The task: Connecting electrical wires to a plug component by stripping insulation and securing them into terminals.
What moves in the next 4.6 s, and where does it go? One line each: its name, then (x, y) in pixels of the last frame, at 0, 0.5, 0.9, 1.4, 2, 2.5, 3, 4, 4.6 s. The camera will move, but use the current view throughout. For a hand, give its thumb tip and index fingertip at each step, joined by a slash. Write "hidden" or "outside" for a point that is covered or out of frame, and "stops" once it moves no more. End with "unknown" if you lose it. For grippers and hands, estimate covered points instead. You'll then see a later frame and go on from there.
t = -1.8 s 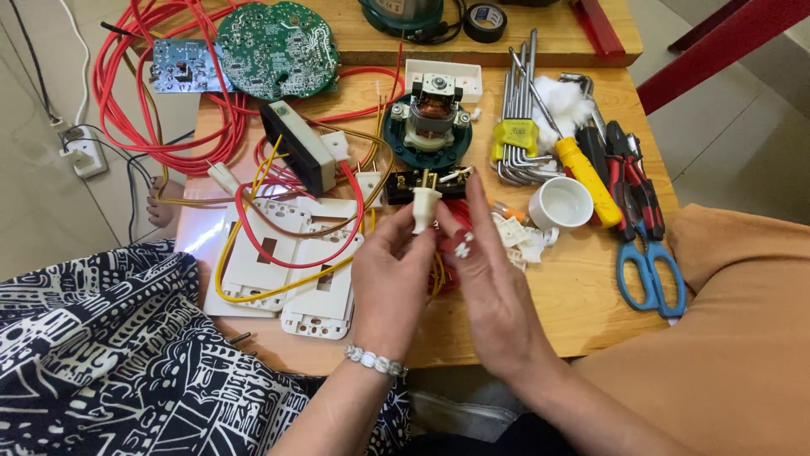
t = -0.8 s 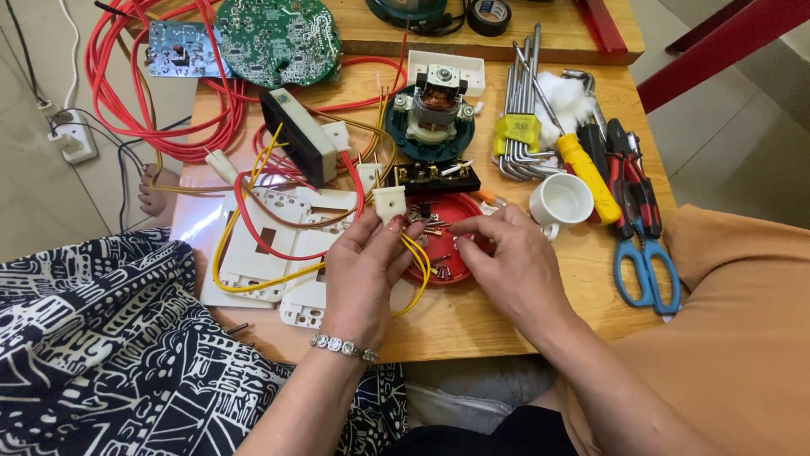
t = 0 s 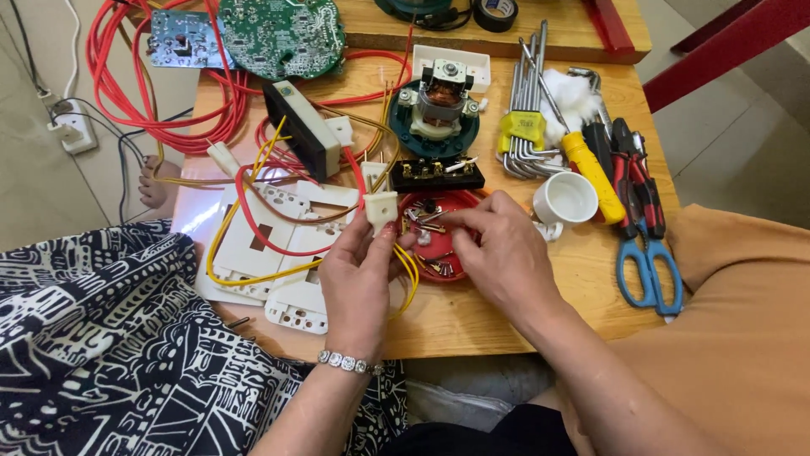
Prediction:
white two-pin plug with yellow wire: (381, 209) (382, 210) (381, 210) (381, 209) (382, 210) (379, 210) (402, 203) (442, 221) (447, 222)
left hand: (387, 232)/(374, 210) (388, 232)/(375, 209) (387, 232)/(374, 210) (387, 232)/(374, 209) (389, 231)/(374, 208) (384, 233)/(371, 211) (405, 224)/(389, 202) (445, 246)/(437, 230) (445, 244)/(437, 228)
right hand: (459, 232)/(445, 222) (466, 237)/(448, 226) (461, 248)/(442, 245) (465, 270)/(439, 271) (439, 264)/(442, 258) (439, 254)/(442, 250) (455, 240)/(460, 222) (440, 230)/(442, 221) (449, 223)/(470, 204)

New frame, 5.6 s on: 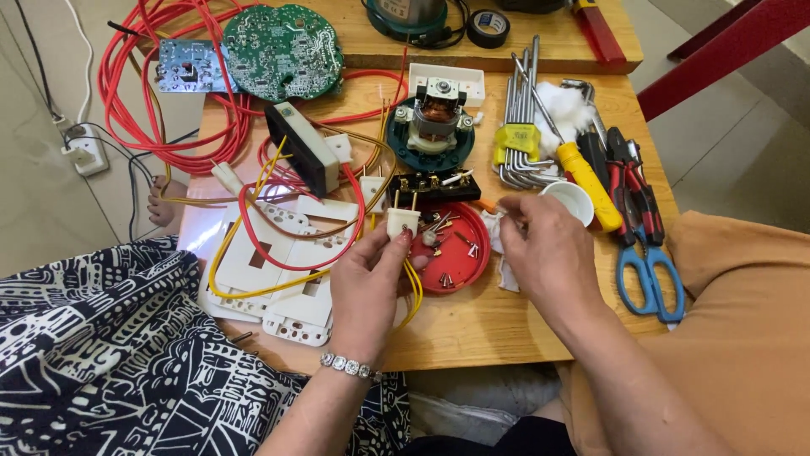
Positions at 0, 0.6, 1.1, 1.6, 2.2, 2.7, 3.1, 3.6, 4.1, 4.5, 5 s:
white two-pin plug with yellow wire: (402, 224) (401, 225) (403, 224) (395, 214) (397, 212) (403, 212) (421, 199) (419, 206) (413, 214) stops
small orange tester screwdriver: (489, 206) (492, 214) (496, 213) (452, 225) (446, 241) (450, 242) (465, 237) (479, 248) (457, 245) stops
left hand: (403, 238)/(393, 229) (403, 237)/(393, 228) (404, 237)/(394, 228) (396, 228)/(387, 216) (398, 234)/(393, 214) (400, 231)/(390, 209) (417, 221)/(417, 192) (411, 228)/(411, 201) (405, 238)/(401, 209) (404, 243)/(403, 212) (404, 241)/(409, 210)
right hand: (507, 222)/(502, 206) (498, 233)/(509, 219) (504, 230)/(512, 228) (486, 252)/(466, 229) (472, 263)/(463, 247) (474, 256)/(462, 245) (489, 252)/(470, 255) (477, 269)/(479, 257) (478, 257)/(462, 281) (476, 267)/(467, 272) (476, 266)/(464, 262)

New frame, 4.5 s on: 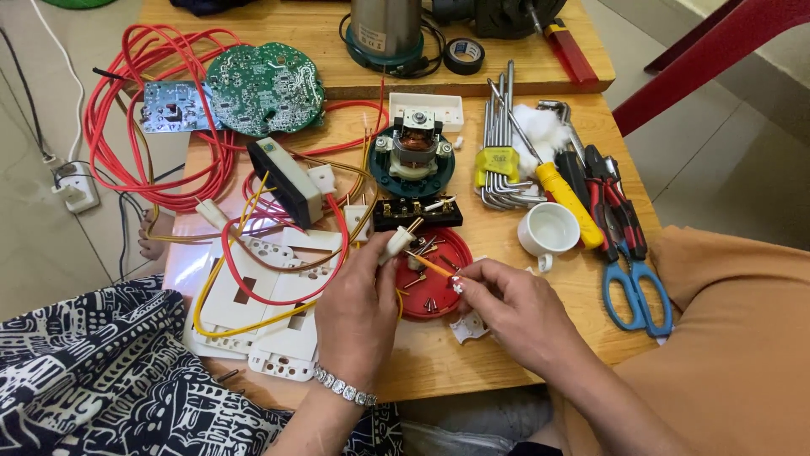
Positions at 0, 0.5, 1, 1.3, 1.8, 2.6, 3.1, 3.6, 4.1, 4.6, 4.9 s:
small orange tester screwdriver: (438, 269) (437, 267) (436, 268) (447, 278) (446, 279) (438, 276) (432, 274) (444, 285) (428, 270) (443, 287) (466, 301)
right hand: (462, 287)/(455, 292) (461, 286)/(451, 282) (458, 287)/(445, 281) (445, 299)/(442, 276) (442, 302)/(441, 274) (450, 300)/(435, 273) (452, 289)/(431, 278) (455, 281)/(423, 277) (444, 284)/(424, 263) (446, 276)/(421, 271) (445, 286)/(432, 277)

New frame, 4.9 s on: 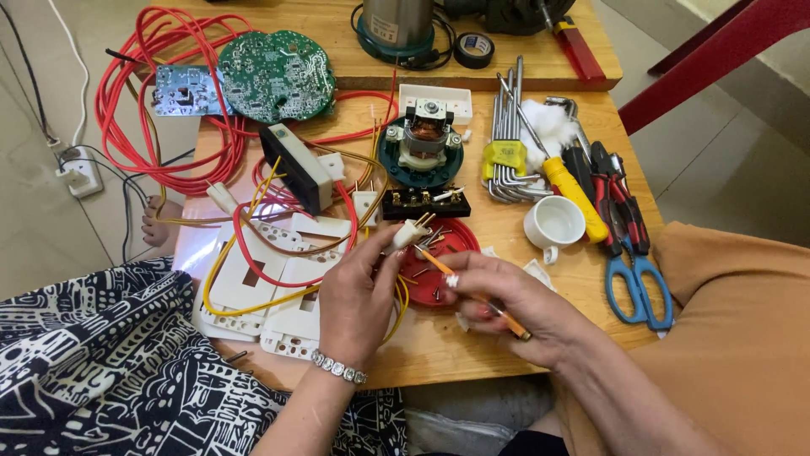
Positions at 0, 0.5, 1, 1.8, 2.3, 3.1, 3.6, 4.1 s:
small orange tester screwdriver: (471, 291) (435, 261) (441, 270) (439, 269) (433, 267) (428, 264) stops
right hand: (451, 276)/(437, 266) (453, 288)/(437, 257) (439, 292)/(443, 275) (447, 291)/(429, 256) (457, 289)/(431, 263) (451, 275)/(428, 253) stops

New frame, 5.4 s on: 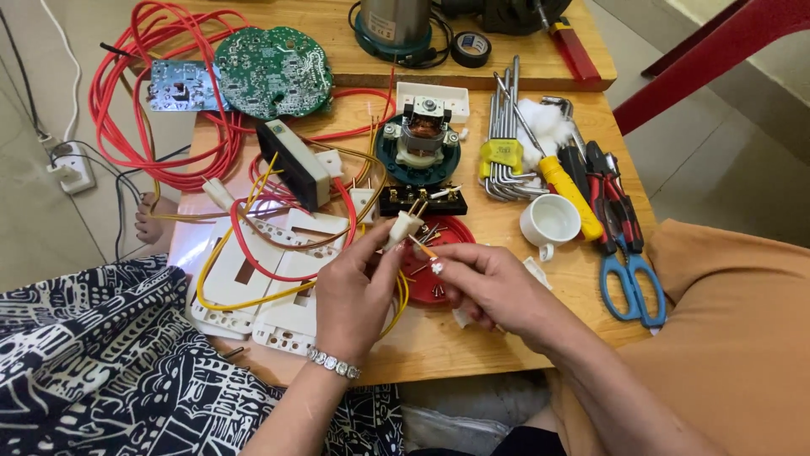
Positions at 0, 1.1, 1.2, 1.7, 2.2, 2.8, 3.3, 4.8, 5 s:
white two-pin plug with yellow wire: (404, 227) (381, 226) (380, 231) (398, 218) (312, 188) (318, 211) (325, 204) (326, 197) (326, 197)
small orange tester screwdriver: (428, 252) (479, 206) stops
black and cream switch box: (294, 163) (294, 163) (294, 163) (294, 163) (294, 163) (294, 163) (294, 163) (286, 143) (274, 151)
left hand: (398, 254)/(392, 223) (376, 216)/(373, 207) (369, 221)/(369, 217) (411, 237)/(421, 239) (308, 219)/(314, 212) (324, 243)/(328, 226) (358, 245)/(350, 228) (332, 192)/(299, 171) (283, 197)/(272, 177)
right hand: (443, 267)/(427, 257) (411, 272)/(420, 275) (415, 270)/(420, 277) (423, 258)/(421, 267) (452, 244)/(443, 252) (482, 225)/(472, 236) (475, 231)/(466, 239) stops

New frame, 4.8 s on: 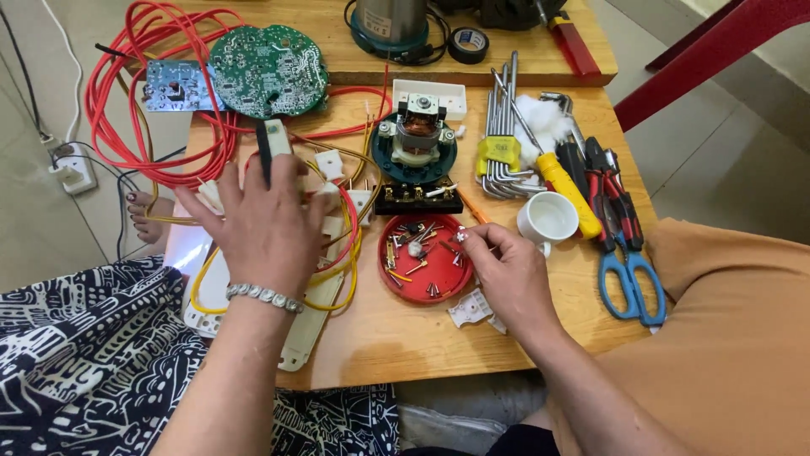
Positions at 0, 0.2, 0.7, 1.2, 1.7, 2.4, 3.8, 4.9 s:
white two-pin plug with yellow wire: (325, 199) (325, 199) (325, 199) (266, 144) (232, 138) (284, 161) (300, 194) (297, 192)
black and cream switch box: (275, 148) (262, 156) (258, 173) stops
left hand: (326, 195)/(293, 174) (277, 200)/(266, 181) (315, 227)/(283, 211) (261, 176)/(239, 164) (218, 178)/(216, 146) (263, 192)/(256, 166) (334, 277)/(346, 266) (329, 351)/(341, 339)
right hand: (468, 239)/(460, 244) (467, 238)/(459, 245) (466, 239)/(458, 245) (466, 238)/(458, 243) (464, 238)/(456, 244) (461, 238)/(455, 242) (435, 253)/(427, 254) (460, 230)/(439, 217)

